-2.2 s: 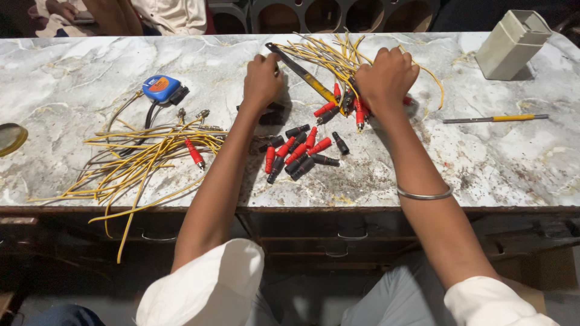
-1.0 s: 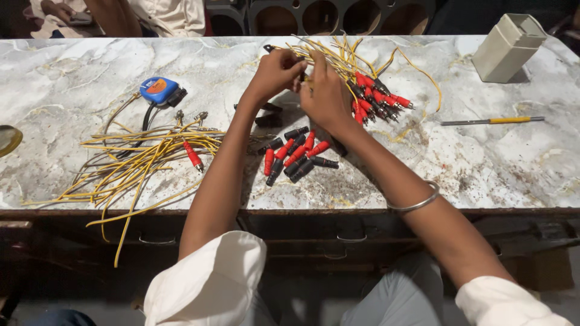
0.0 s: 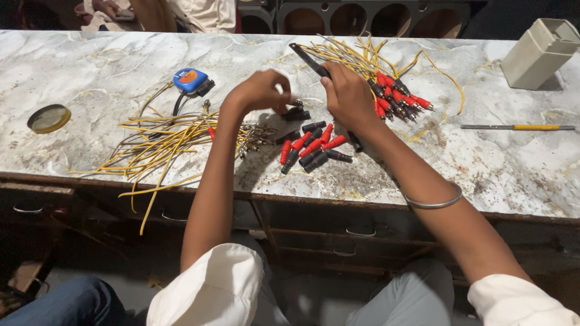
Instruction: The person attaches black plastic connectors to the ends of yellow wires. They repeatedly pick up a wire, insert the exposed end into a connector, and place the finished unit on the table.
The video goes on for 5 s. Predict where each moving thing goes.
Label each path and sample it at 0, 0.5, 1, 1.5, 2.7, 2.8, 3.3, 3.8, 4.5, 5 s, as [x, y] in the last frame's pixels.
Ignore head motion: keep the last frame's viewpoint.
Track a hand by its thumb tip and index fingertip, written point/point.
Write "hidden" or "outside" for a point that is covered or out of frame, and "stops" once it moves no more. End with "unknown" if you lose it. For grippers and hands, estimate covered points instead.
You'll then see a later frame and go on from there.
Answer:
yellow wire with metal plug: hidden [317, 73] [318, 59] [316, 57] [353, 70] [352, 68] [353, 72] [347, 67] [349, 68] [351, 72]
black plastic connector sleeve: hidden hidden [321, 81] [308, 72] [303, 57] [304, 59] [305, 60] [308, 58] [311, 60] [328, 66]
left hand: [294, 101]/[288, 100] [333, 71]/[333, 63] [320, 71]/[321, 68] [304, 65]/[311, 60] [301, 50]/[306, 53] [298, 46]/[305, 54] [297, 48]/[299, 50] [303, 46]/[293, 47] [317, 58]/[321, 56] [329, 69]/[323, 47]
right hand: [324, 80]/[323, 68] [335, 82]/[332, 57] [356, 63]/[355, 59] [374, 63]/[369, 51] [345, 72]/[345, 65] [340, 75]/[340, 68] [337, 74]/[337, 68] [346, 72]/[339, 59] [346, 69]/[341, 58] [342, 76]/[341, 54]

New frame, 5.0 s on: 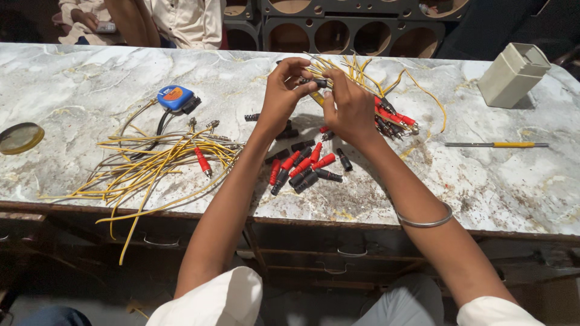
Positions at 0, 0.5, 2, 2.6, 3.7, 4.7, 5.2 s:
yellow wire with metal plug: [337, 90] [332, 84] [284, 65] [262, 67] [268, 67] [268, 62] [277, 65]
black plastic connector sleeve: [315, 83] [320, 80] [319, 81] [296, 71] [302, 67] [306, 74] [311, 77]
left hand: [316, 86]/[310, 65] [298, 67]/[303, 66] [286, 59]/[299, 64] [281, 62]/[286, 67] [293, 65]/[290, 61] [304, 73]/[304, 68] [308, 75]/[309, 70]
right hand: [328, 93]/[328, 73] [325, 87]/[329, 78] [325, 91]/[328, 82] [333, 87]/[331, 80] [331, 80]/[331, 73] [330, 91]/[330, 89] [325, 86]/[329, 84]

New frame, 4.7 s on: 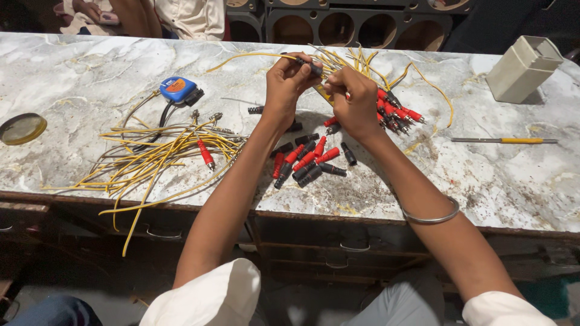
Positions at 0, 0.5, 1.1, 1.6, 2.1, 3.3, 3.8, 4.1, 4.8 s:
yellow wire with metal plug: [272, 54] [281, 57] [275, 61] [279, 51] [282, 55] [266, 68] [263, 67] [248, 65] [282, 49]
right hand: [335, 84]/[334, 82] [329, 79]/[334, 77] [329, 76]/[333, 70] [337, 71]/[336, 78] [333, 80]/[336, 82] [332, 77]/[331, 93] [332, 76]/[325, 85] [330, 83]/[334, 88] [330, 76]/[331, 95]

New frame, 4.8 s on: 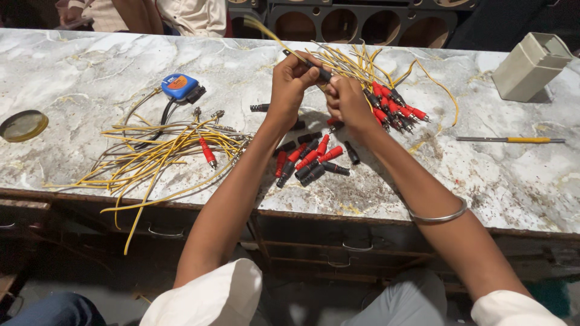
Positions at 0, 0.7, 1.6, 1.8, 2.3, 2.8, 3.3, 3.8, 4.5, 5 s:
yellow wire with metal plug: [285, 46] [276, 54] [279, 55] [278, 54] [282, 55] [283, 55] [285, 55] [282, 61] [279, 60] [274, 62]
left hand: [319, 69]/[318, 63] [318, 70]/[317, 64] [315, 68]/[316, 63] [316, 66]/[318, 61] [324, 67]/[325, 76] [322, 65]/[323, 78] [318, 65]/[324, 68] [321, 68]/[327, 68] [323, 67]/[324, 64] [320, 68]/[321, 65]

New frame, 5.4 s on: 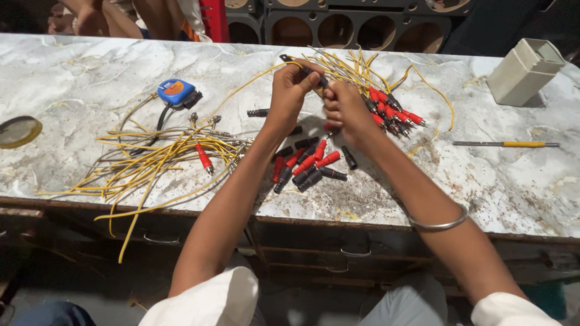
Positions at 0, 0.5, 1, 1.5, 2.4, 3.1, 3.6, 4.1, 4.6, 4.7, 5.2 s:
yellow wire with metal plug: [263, 73] [263, 70] [260, 60] [336, 77] hidden hidden hidden hidden hidden hidden hidden
black plastic connector sleeve: [316, 77] [317, 77] [310, 91] hidden hidden hidden hidden hidden hidden hidden hidden
yellow wire with metal plug: hidden hidden hidden hidden hidden hidden [209, 110] [278, 103] [290, 95] [290, 94] [297, 98]
black plastic connector sleeve: hidden hidden hidden hidden hidden [293, 119] [295, 115] [308, 99] [318, 102] [318, 101] [305, 98]
left hand: [319, 75]/[320, 72] [320, 76]/[320, 73] [264, 54]/[279, 68] [242, 61]/[252, 64] [301, 117]/[294, 107] [272, 92]/[270, 88] [237, 103]/[229, 99] [298, 97]/[298, 89] [306, 96]/[304, 87] [307, 96]/[304, 85] [313, 99]/[309, 89]
right hand: [330, 80]/[335, 100] [330, 85]/[330, 87] [320, 99]/[319, 90] [373, 97]/[381, 78] [312, 122]/[313, 115] [302, 129]/[296, 122] [302, 125]/[298, 121] [314, 104]/[313, 83] [316, 104]/[303, 88] [313, 104]/[302, 86] [318, 100]/[315, 93]

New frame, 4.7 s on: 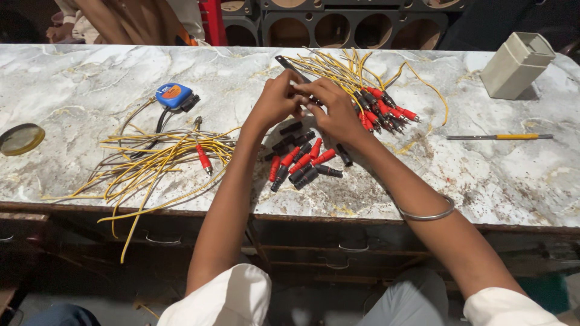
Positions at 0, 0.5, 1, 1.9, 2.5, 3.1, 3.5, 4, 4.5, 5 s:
yellow wire with metal plug: [286, 94] [294, 98] [293, 82] [319, 64] [321, 61] [347, 57] [347, 55] [342, 64] [338, 72] [338, 66]
black plastic connector sleeve: [314, 101] [301, 98] [293, 81] [276, 58] [267, 57] [305, 73] [306, 74] [311, 82] [305, 79] [305, 78]
left hand: [304, 96]/[300, 85] [309, 98]/[305, 89] [299, 78]/[297, 76] [278, 60]/[284, 58] [265, 51]/[261, 47] [305, 71]/[303, 74] [306, 75]/[300, 74] [310, 87]/[302, 82] [307, 85]/[305, 72] [307, 84]/[304, 71]
right hand: [310, 104]/[298, 87] [314, 99]/[311, 92] [317, 90]/[313, 62] [339, 71]/[350, 38] [332, 76]/[338, 42] [332, 74]/[365, 29] [329, 78]/[354, 31] [323, 81]/[340, 37] [307, 94]/[311, 57] [312, 90]/[322, 50]

